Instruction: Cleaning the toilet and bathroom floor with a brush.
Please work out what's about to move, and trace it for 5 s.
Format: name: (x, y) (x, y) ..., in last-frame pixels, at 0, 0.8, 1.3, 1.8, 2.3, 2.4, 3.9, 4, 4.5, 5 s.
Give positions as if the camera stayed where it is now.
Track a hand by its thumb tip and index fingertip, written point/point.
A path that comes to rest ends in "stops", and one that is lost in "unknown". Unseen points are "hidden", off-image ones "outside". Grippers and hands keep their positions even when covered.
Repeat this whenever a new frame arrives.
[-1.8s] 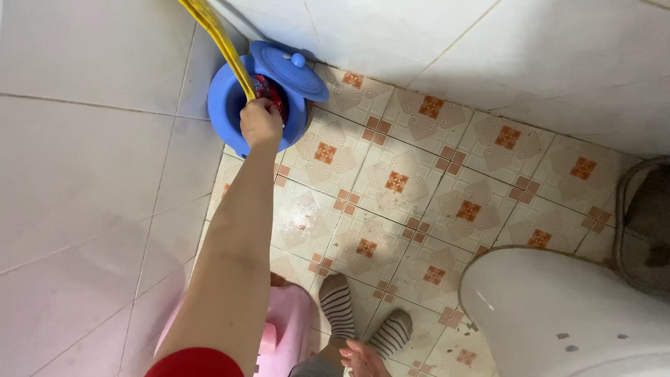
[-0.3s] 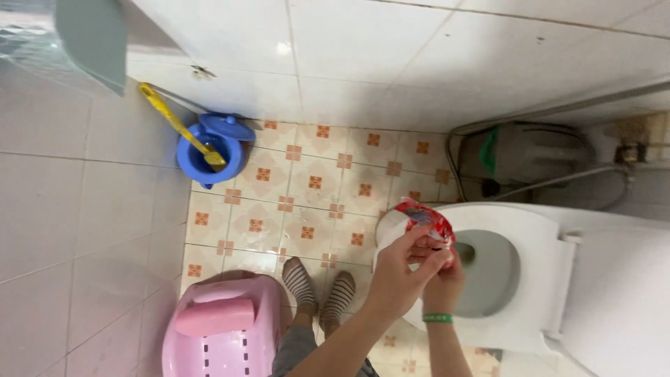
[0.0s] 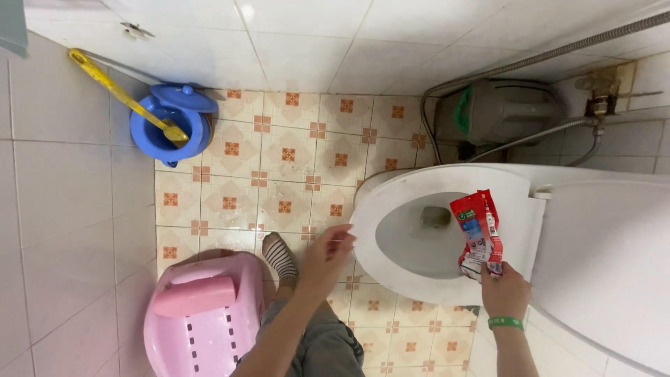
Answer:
red detergent pouch: (477, 234) (482, 234) (542, 257) (566, 270) (509, 316) (500, 310) (536, 227) (530, 238) (470, 281) (440, 266)
left hand: (350, 239)/(353, 229) (268, 278)/(272, 269) (263, 286)/(266, 275) (260, 292)/(261, 281) (245, 309)/(244, 299) (245, 309)/(245, 299) (219, 317)/(223, 309) (210, 320)/(217, 310) (206, 314)/(209, 309) (197, 313)/(207, 311)
right hand: (485, 264)/(486, 269) (493, 261)/(494, 277) (555, 289)/(549, 304) (577, 304)/(570, 323) (511, 340)/(508, 355) (506, 340)/(503, 355) (538, 257)/(548, 271) (535, 274)/(534, 297) (474, 314)/(479, 335) (442, 292)/(449, 301)

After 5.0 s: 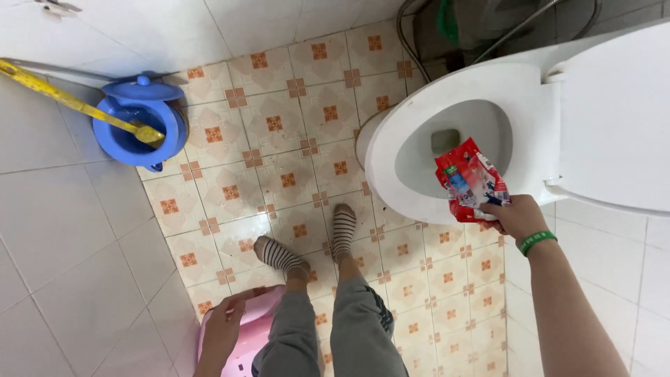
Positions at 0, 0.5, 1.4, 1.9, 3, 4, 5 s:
red detergent pouch: (473, 183) (459, 173) (482, 170) (453, 175) (495, 158) (513, 151) hidden
left hand: (240, 300)/(249, 296) (238, 297)/(241, 294) (252, 296)/(253, 291) (257, 289)/(264, 283) (254, 293)/(256, 290) (248, 298)/(249, 294) (249, 291)/(250, 290)
right hand: (482, 208)/(491, 215) (470, 185)/(485, 188) (529, 178)/(523, 184) (485, 174)/(490, 180) (522, 172)/(526, 179) (535, 173)/(541, 179) unknown

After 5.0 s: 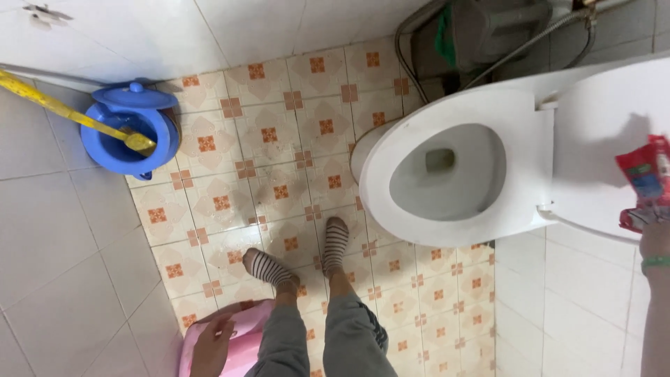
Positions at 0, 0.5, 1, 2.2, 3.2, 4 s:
yellow toilet brush: (73, 115) (73, 115) (73, 115) (54, 113) (511, 165) (535, 164)
left hand: (234, 314)/(235, 311) (227, 319)/(230, 316) (222, 316)/(231, 307) (162, 239)/(160, 248) (241, 302)/(231, 297) (296, 310)/(284, 298)

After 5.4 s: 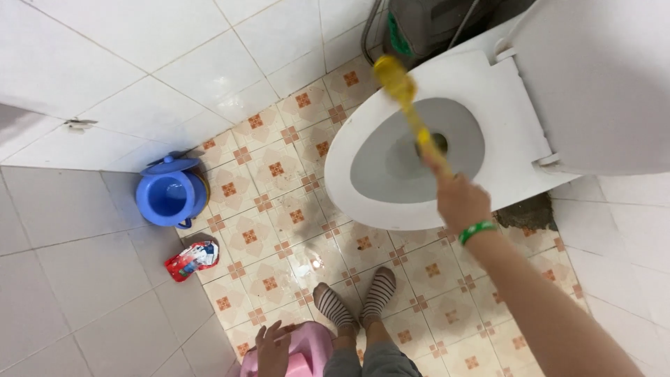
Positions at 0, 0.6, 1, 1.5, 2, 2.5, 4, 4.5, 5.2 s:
yellow toilet brush: (417, 124) (507, 110) (509, 150) (474, 149) (500, 225) (454, 242) (431, 274) (385, 180) (513, 126)
left hand: (286, 336)/(280, 324) (281, 332)/(275, 322) (289, 324)/(283, 314) (286, 328)/(280, 318) (281, 338)/(275, 328) (298, 322)/(291, 310) (302, 322)/(295, 309) (296, 325)/(289, 314) (314, 321)/(305, 310)
right hand: (446, 185)/(431, 154) (522, 188)/(517, 154) (512, 223)/(519, 187) (523, 213)/(503, 182) (483, 300)/(499, 270) (458, 321)/(462, 290) (432, 360)/(436, 330) (397, 262)/(399, 228) (526, 211)/(521, 168)

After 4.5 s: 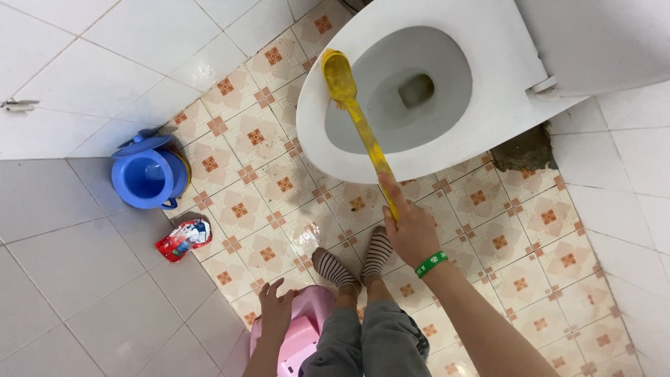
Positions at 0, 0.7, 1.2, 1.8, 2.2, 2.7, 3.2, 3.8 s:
yellow toilet brush: (363, 128) (504, 45) (519, 8) outside outside outside outside outside
white toilet seat: (406, 86) (406, 86) (406, 86) (398, 86) (398, 90) stops
left hand: (291, 289)/(284, 279) (308, 284)/(299, 273) (342, 222)/(331, 214) (338, 175)/(322, 168) (339, 172)/(321, 166) (339, 175)/(317, 170) (338, 172)/(317, 169) (336, 168)/(319, 168)
right hand: (385, 215)/(383, 179) (521, 144)/(515, 95) (554, 115)/(535, 72) (606, 96)/(593, 53) outside outside outside outside

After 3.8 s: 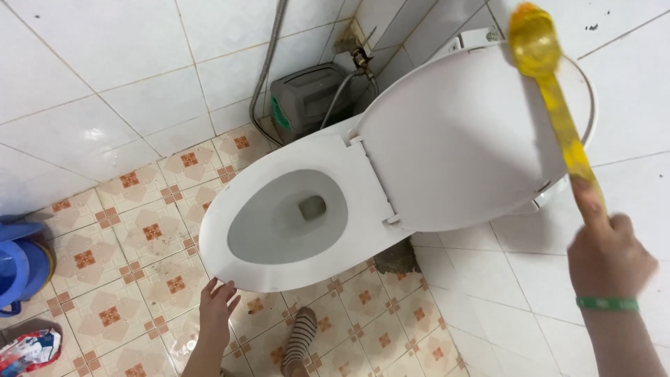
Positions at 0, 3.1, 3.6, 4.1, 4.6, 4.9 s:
yellow toilet brush: (561, 120) (570, 166) (561, 118) (403, 128) (401, 128) (480, 140)
white toilet seat: (292, 214) (461, 144) stops
left hand: (232, 282)/(217, 279) (179, 319)/(177, 298) (151, 309)/(152, 294) (132, 318)/(133, 304) (120, 319)/(124, 307) (123, 317)/(126, 305)
right hand: (609, 241)/(585, 188) (573, 265)/(567, 243) (573, 228)/(571, 185) (448, 186)/(425, 158) (440, 197)/(424, 170) (500, 229)/(491, 198)

